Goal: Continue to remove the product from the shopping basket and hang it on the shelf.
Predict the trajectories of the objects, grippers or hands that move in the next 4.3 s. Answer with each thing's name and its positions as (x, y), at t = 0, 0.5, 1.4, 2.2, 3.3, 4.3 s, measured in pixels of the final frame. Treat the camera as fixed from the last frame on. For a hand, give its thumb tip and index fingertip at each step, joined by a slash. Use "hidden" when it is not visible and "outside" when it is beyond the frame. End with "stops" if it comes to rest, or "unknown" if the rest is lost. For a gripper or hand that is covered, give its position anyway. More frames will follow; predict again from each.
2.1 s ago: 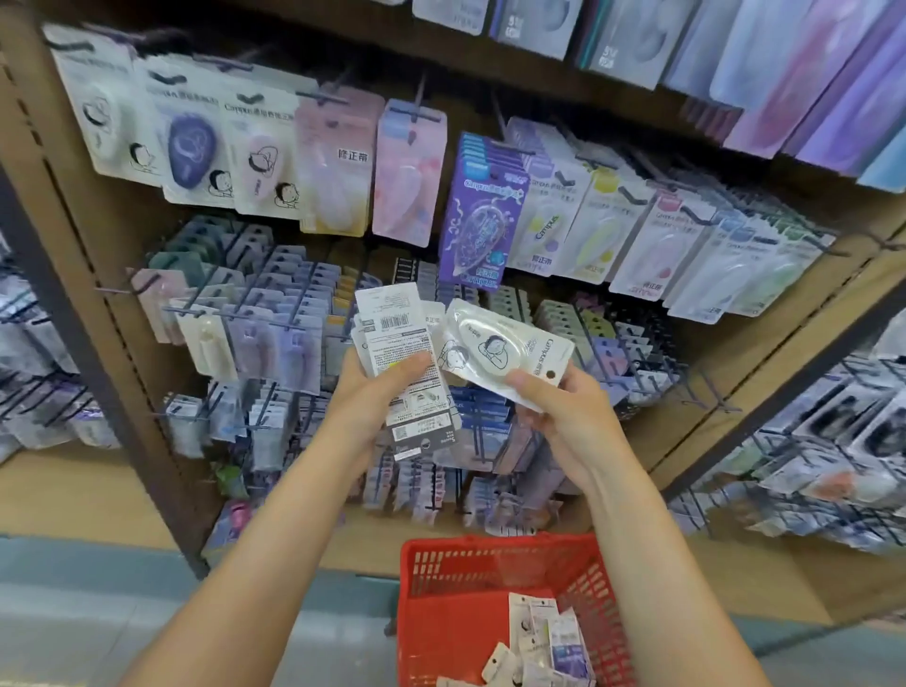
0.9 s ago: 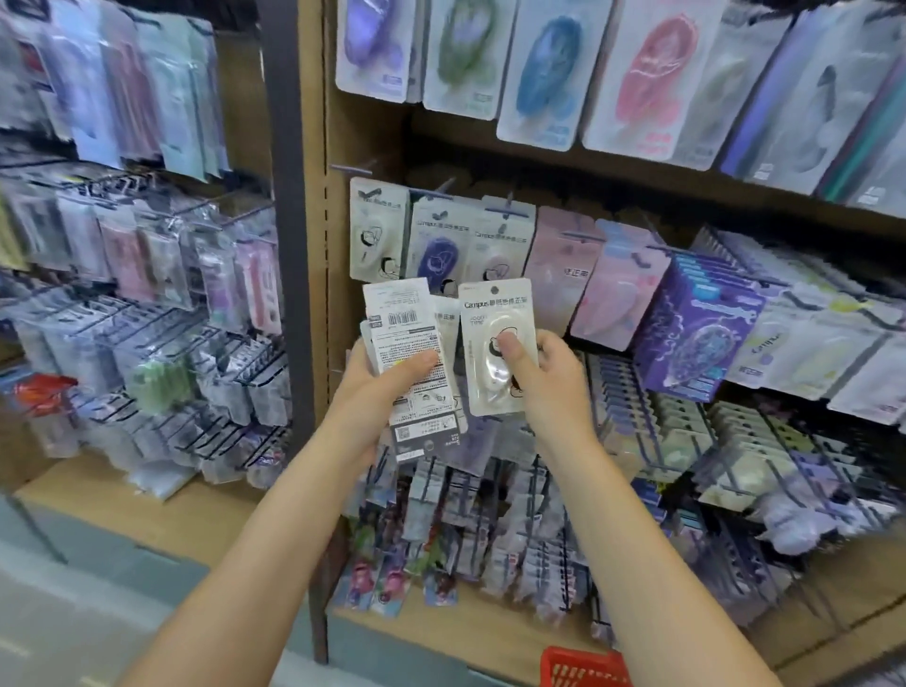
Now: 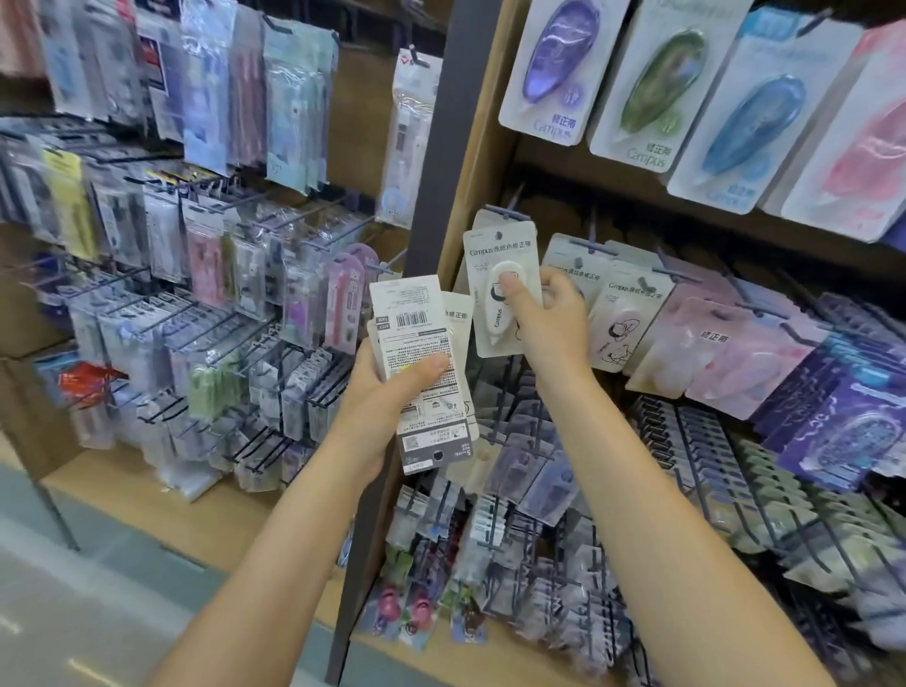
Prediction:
slim lilac correction tape pack: (420, 373) (405, 379) (631, 390) (682, 459) outside outside
blue Campus correction tape pack: hidden hidden (542, 432) (594, 459) outside outside
left hand: (445, 366)/(420, 332) (425, 373)/(411, 343) (580, 408)/(542, 387) (654, 454)/(602, 412) outside outside
right hand: (510, 271)/(519, 270) (507, 299)/(533, 293) (622, 412)/(637, 426) (669, 457)/(677, 477) outside outside

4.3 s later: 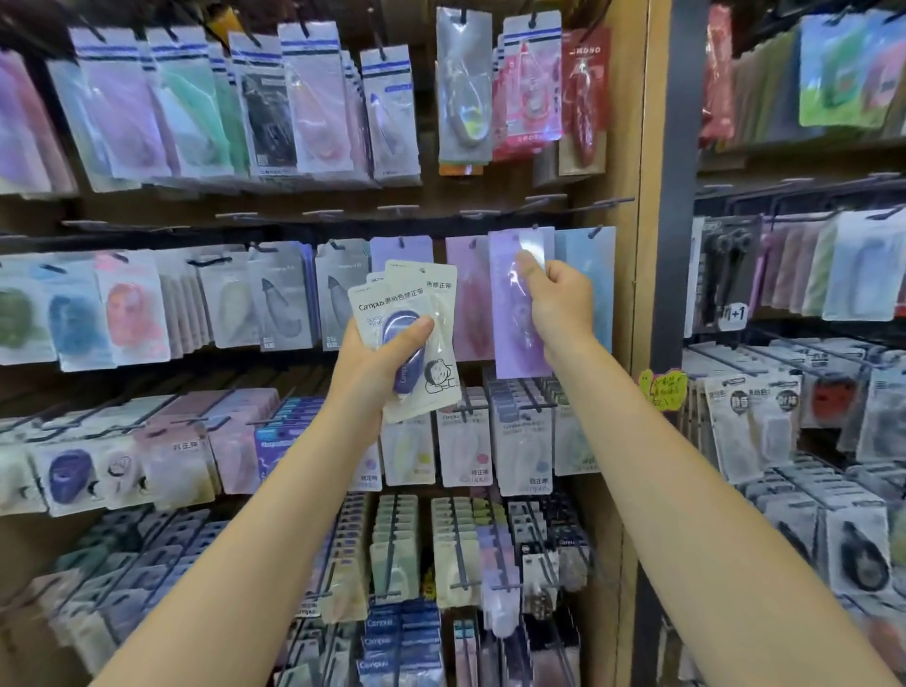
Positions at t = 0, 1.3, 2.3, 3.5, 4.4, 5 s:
slim lilac correction tape pack: (521, 302) (523, 289) (398, 353) hidden hidden hidden
blue Campus correction tape pack: (405, 347) (448, 343) (201, 528) outside outside outside
white Campus correction tape pack: hidden hidden (125, 556) outside outside outside
left hand: (433, 319)/(402, 297) (479, 323)/(446, 297) (130, 543)/(126, 525) outside outside outside
right hand: (525, 254)/(534, 292) (525, 277)/(530, 271) (226, 526)/(220, 516) (27, 478)/(44, 481) outside outside

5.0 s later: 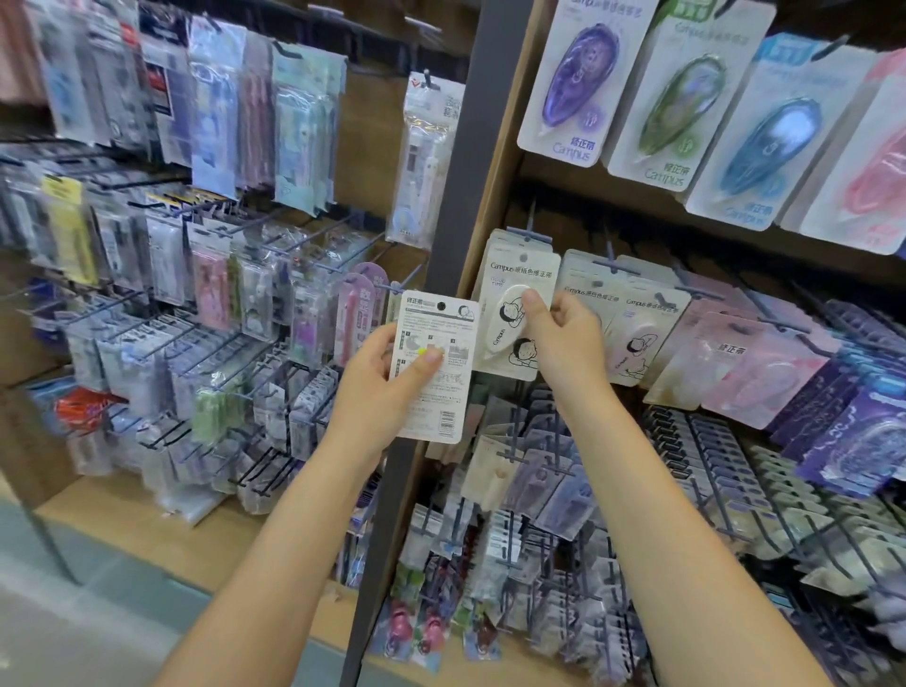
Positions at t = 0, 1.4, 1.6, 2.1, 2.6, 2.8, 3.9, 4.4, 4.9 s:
white Campus correction tape pack: (432, 367) (576, 389) (601, 383) (642, 409) (574, 365) (526, 331) (514, 284) (514, 284) hidden
left hand: (434, 350)/(425, 330) (574, 415)/(565, 360) (641, 433)/(590, 360) (631, 409)/(637, 404) (566, 379)/(544, 348) (510, 343)/(492, 300) (527, 317)/(529, 266) (535, 345)/(521, 299) outside
right hand: (529, 289)/(522, 293) (599, 388)/(584, 377) (644, 394)/(612, 375) (659, 418)/(672, 389) (589, 380)/(600, 330) (541, 340)/(548, 292) (572, 327)/(583, 278) (594, 354)/(597, 318) outside

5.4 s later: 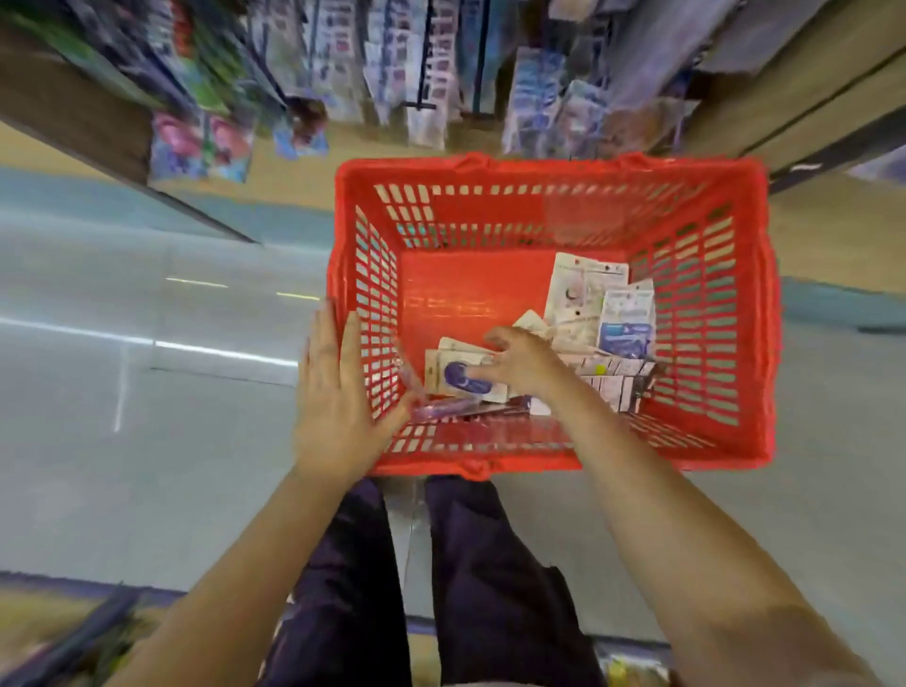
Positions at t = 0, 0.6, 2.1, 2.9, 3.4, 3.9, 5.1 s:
pink correction tape pack: (411, 375) (411, 375) (418, 328) (414, 312) (420, 312) (427, 363) (496, 330)
blue Campus correction tape pack: (466, 375) (461, 346) (462, 313) (451, 294) hidden hidden hidden
left hand: (412, 386)/(352, 318) (403, 396)/(326, 323) (389, 393)/(322, 329) (388, 394)/(322, 329) (389, 396)/(322, 328) (387, 394)/(322, 329) (402, 227)/(444, 167)
right hand: (464, 373)/(484, 342) (447, 347)/(462, 327) (434, 333)/(447, 311) (419, 309)/(441, 299) (398, 309)/(432, 298) (414, 391)/(426, 356) (415, 268)/(392, 169)

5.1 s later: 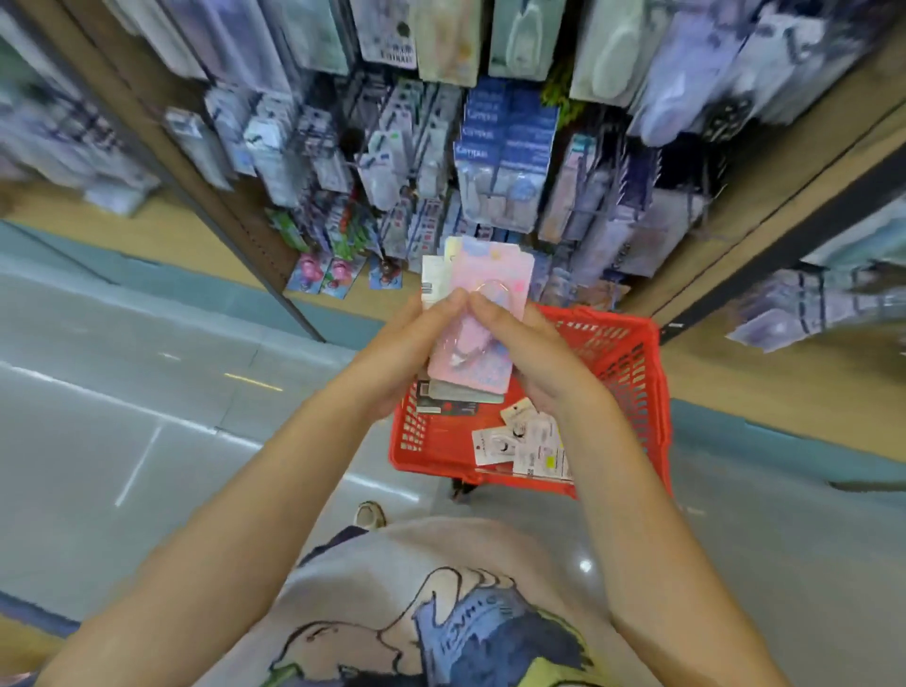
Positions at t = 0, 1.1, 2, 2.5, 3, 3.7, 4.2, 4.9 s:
pink correction tape pack: (480, 316) outside outside outside stops
left hand: (465, 297)/(474, 291) outside outside outside outside outside outside outside
right hand: (466, 302)/(461, 289) outside outside outside outside outside outside outside

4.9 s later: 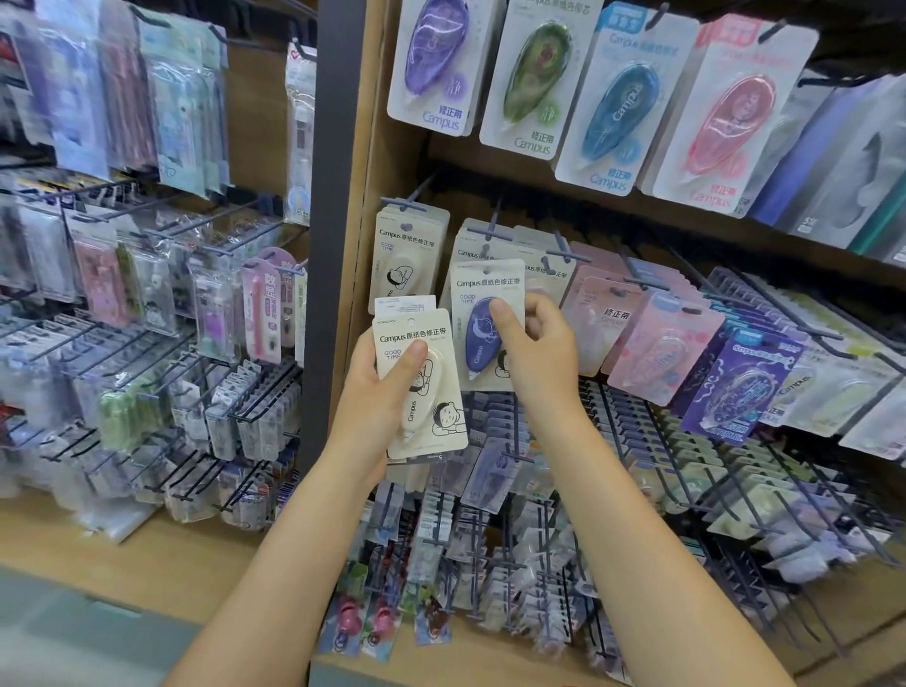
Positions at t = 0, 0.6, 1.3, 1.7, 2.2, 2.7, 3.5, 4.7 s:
blue Campus correction tape pack: (487, 324) (477, 303) (479, 278) (479, 278) (479, 278) (479, 278) (479, 278) hidden
white Campus correction tape pack: (420, 382) (410, 379) (557, 355) (458, 324) (401, 286) (408, 275) (407, 278) hidden
slim lilac correction tape pack: (405, 305) (392, 300) (445, 384) (384, 378) (337, 377) (332, 379) (513, 376) outside
left hand: (420, 339)/(408, 319) (413, 337)/(403, 318) (454, 352)/(456, 333) (390, 349)/(389, 334) (338, 348)/(339, 333) (333, 353)/(334, 335) (514, 423)/(514, 371) outside
right hand: (497, 301)/(496, 308) (485, 288)/(490, 307) (553, 373)/(552, 365) (465, 337)/(466, 324) (411, 286)/(416, 278) (412, 276)/(421, 281) (540, 385)/(541, 376) outside

